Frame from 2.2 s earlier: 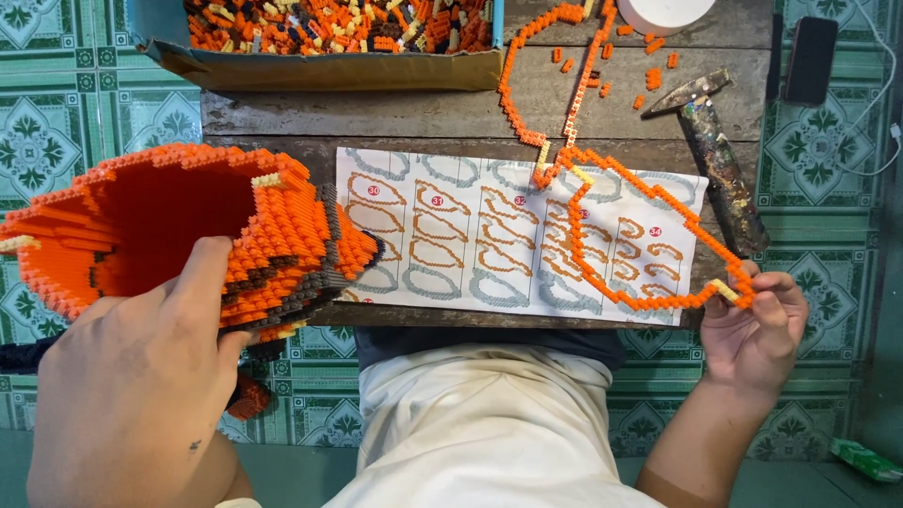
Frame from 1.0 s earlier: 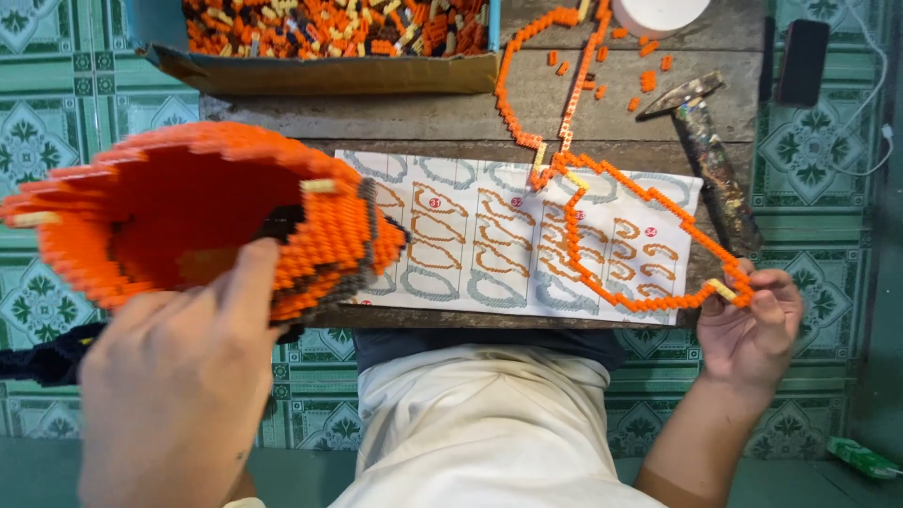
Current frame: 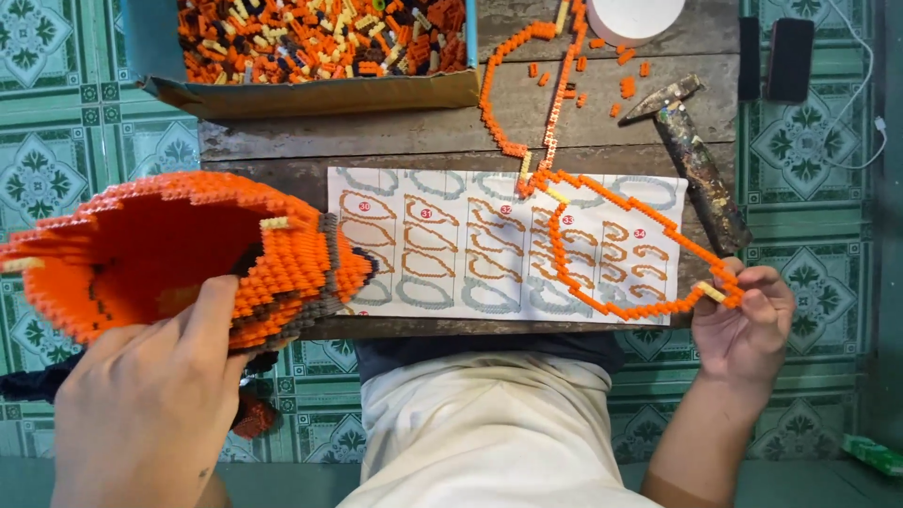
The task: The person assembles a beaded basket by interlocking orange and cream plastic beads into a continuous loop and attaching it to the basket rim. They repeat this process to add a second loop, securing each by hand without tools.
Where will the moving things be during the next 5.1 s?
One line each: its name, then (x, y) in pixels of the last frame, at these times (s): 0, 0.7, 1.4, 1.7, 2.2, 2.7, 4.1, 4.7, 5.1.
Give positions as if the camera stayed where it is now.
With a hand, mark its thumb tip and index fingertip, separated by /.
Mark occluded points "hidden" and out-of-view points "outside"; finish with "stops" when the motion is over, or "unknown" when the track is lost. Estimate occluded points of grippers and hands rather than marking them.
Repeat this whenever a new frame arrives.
orange bead basket shaped like a fox head: (190, 261) (198, 262) (360, 232) (489, 243) (566, 250) (566, 279) stops
orange and cream bead loop: (635, 246) (637, 244) (673, 267) (707, 285) (726, 247) (682, 261) (590, 261) (584, 259) (583, 259)
left hand: (216, 370)/(211, 290) (227, 365)/(218, 288) (352, 340)/(397, 264) (502, 337)/(528, 275) (613, 331)/(620, 263) (487, 386)/(497, 372) (427, 247)/(432, 212) (424, 239)/(426, 204) (414, 235)/(435, 196)
right hand: (747, 295)/(747, 277) (755, 292)/(754, 274) (821, 319)/(810, 296) (869, 339)/(866, 316) outside (890, 302)/(866, 276) (757, 265)/(775, 249) (742, 268)/(767, 248) (739, 268)/(764, 247)

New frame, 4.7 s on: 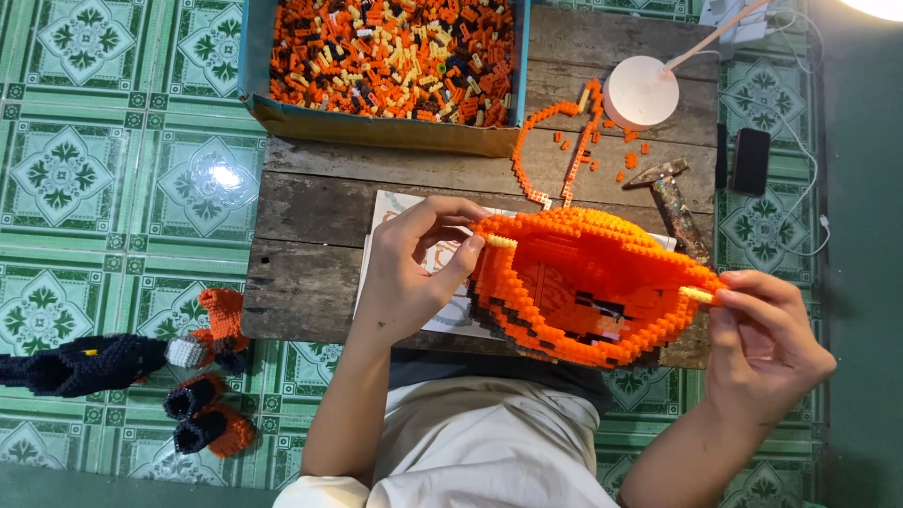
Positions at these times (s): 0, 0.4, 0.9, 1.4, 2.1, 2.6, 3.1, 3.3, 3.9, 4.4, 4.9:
left hand: (476, 246)/(481, 219) (470, 241)/(489, 214) (482, 236)/(491, 218) (486, 238)/(494, 219) (497, 241)/(496, 231) (495, 240)/(517, 207) (496, 239)/(520, 208) (507, 230)/(530, 201) (507, 227)/(537, 204) (508, 218)/(541, 205) (503, 214)/(538, 208)
right hand: (712, 310)/(731, 292) (710, 309)/(729, 291) (717, 309)/(731, 290) (717, 308)/(734, 290) (708, 305)/(726, 290) (721, 312)/(718, 287) (701, 317)/(748, 262) (692, 314)/(720, 251) (656, 353)/(696, 246) (633, 374)/(684, 253) (635, 369)/(672, 269)

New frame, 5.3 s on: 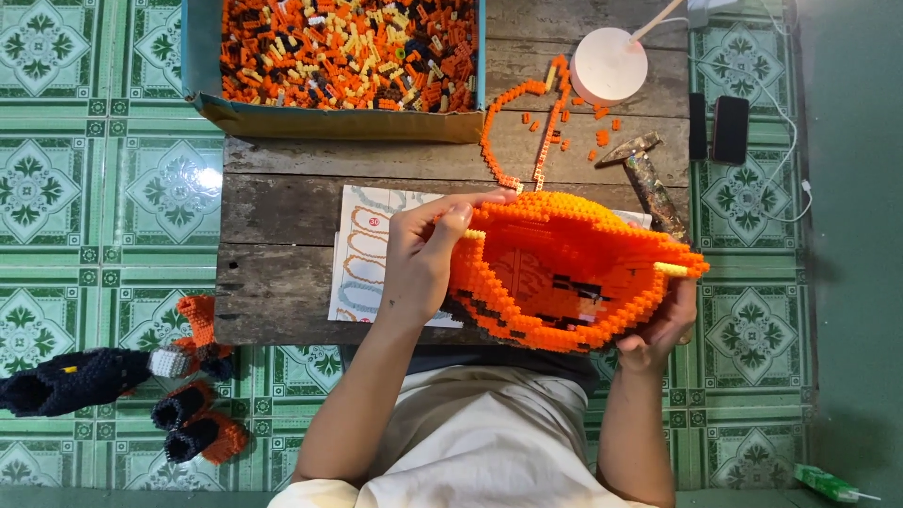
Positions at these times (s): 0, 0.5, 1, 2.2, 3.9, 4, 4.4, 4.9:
left hand: (464, 198)/(505, 196) (449, 201)/(506, 194) (473, 206)/(503, 198) (528, 205)/(518, 216) (589, 197)/(581, 197) (617, 199)/(590, 194) (624, 214)/(589, 218) (633, 213)/(584, 218)
right hand: (617, 350)/(651, 248) (621, 348)/(652, 244) (618, 347)/(650, 245) (620, 345)/(657, 240) (680, 318)/(684, 221) (744, 268)/(741, 219) (646, 256)/(644, 236) (652, 252)/(633, 236)

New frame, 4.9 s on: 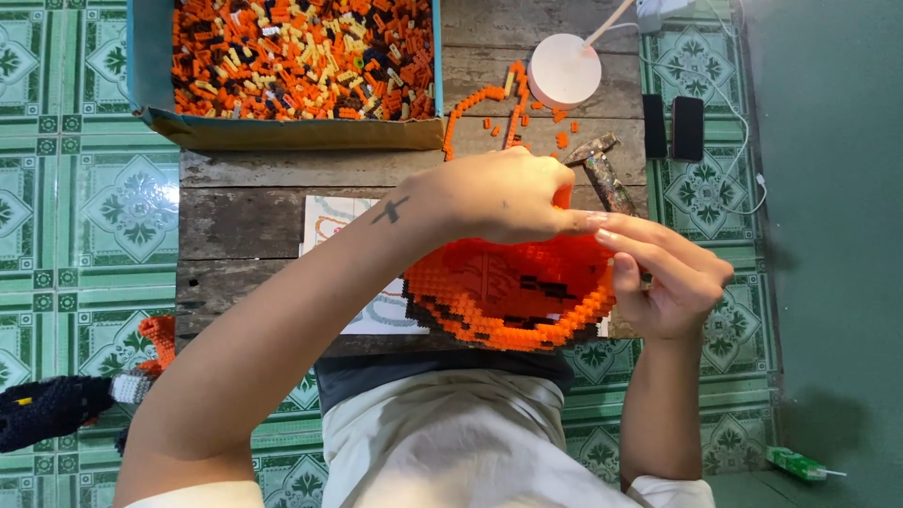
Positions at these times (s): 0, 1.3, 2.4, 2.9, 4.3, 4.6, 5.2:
orange bead basket shaped like a fox head: (511, 285) (519, 285) (515, 286) (515, 286) (529, 304) (531, 300) (538, 289)
left hand: (594, 212)/(551, 218) (659, 252)/(585, 237) (660, 265)/(603, 259) (633, 319)/(605, 257) (559, 354)/(644, 226) (525, 361)/(638, 229) (498, 362)/(618, 224)
right hand: (615, 249)/(597, 234) (612, 297)/(600, 249) (566, 344)/(597, 260) (567, 339)/(584, 249) (589, 337)/(605, 244) (590, 339)/(605, 243) (591, 331)/(614, 230)

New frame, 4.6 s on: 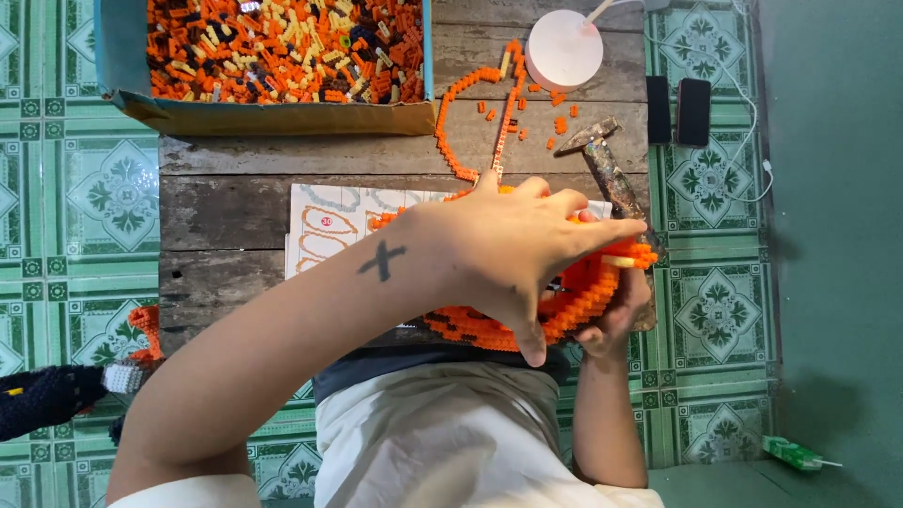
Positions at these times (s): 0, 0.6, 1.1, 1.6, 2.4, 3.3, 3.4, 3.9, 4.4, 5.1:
orange bead basket shaped like a fox head: (525, 299) (533, 288) (537, 279) (535, 273) (525, 267) (496, 248) (493, 244) (491, 243) (495, 271) (504, 271)
left hand: (518, 363)/(637, 227) (491, 363)/(617, 221) (461, 345)/(591, 211) (469, 342)/(547, 190) (455, 228)/(480, 135) (429, 273)/(412, 181) (429, 272)/(414, 183) (423, 263)/(433, 206) (395, 240)/(432, 203) (395, 226)/(428, 205)
right hand: (586, 338)/(603, 238) (587, 331)/(614, 225) (595, 335)/(619, 230) (599, 334)/(625, 226) (596, 334)/(625, 216) (457, 295)/(452, 283) (453, 294)/(454, 285) (456, 290)/(459, 285) (537, 246)/(519, 224) (489, 205)/(452, 158)

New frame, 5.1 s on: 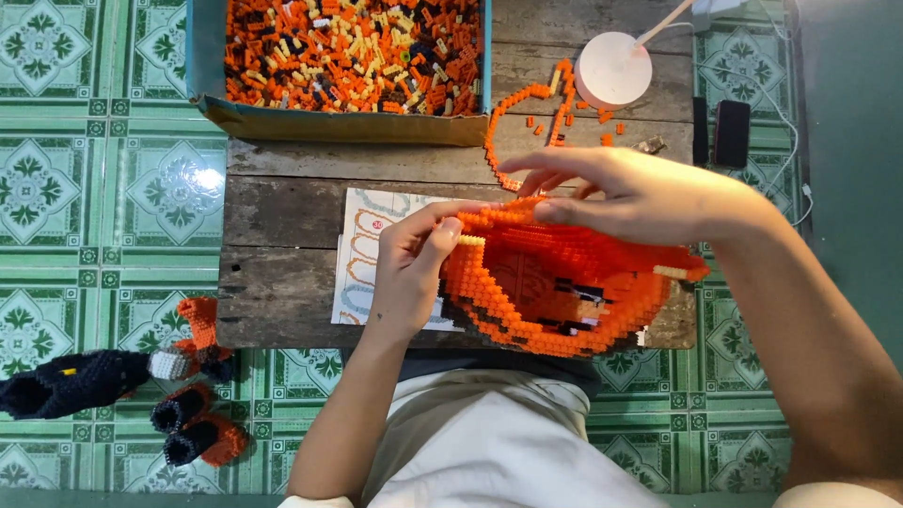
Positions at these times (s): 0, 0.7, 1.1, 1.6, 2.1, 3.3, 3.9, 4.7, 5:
orange bead basket shaped like a fox head: (557, 278) (553, 284) (543, 277) (536, 284) (515, 287) (312, 275) (211, 282) (209, 253) (208, 252)
narrower orange and cream bead loop: (528, 121) (528, 121) (528, 121) (528, 121) (528, 121) (528, 121) (528, 121) (529, 135) (575, 182)
left hand: (455, 229)/(485, 211) (458, 319)/(443, 236) (468, 349)/(436, 225) (439, 321)/(420, 219) (375, 287)/(404, 213) (262, 343)/(246, 252) (271, 318)/(245, 255) (200, 310)/(152, 268) (150, 341)/(87, 305)
right hand: (546, 214)/(509, 168) (622, 387)/(688, 226) (598, 373)/(647, 247) (618, 368)/(648, 222) (554, 394)/(631, 249) (399, 360)/(428, 215) (493, 199)/(516, 188) (574, 174)/(583, 164) (667, 226)/(672, 196)

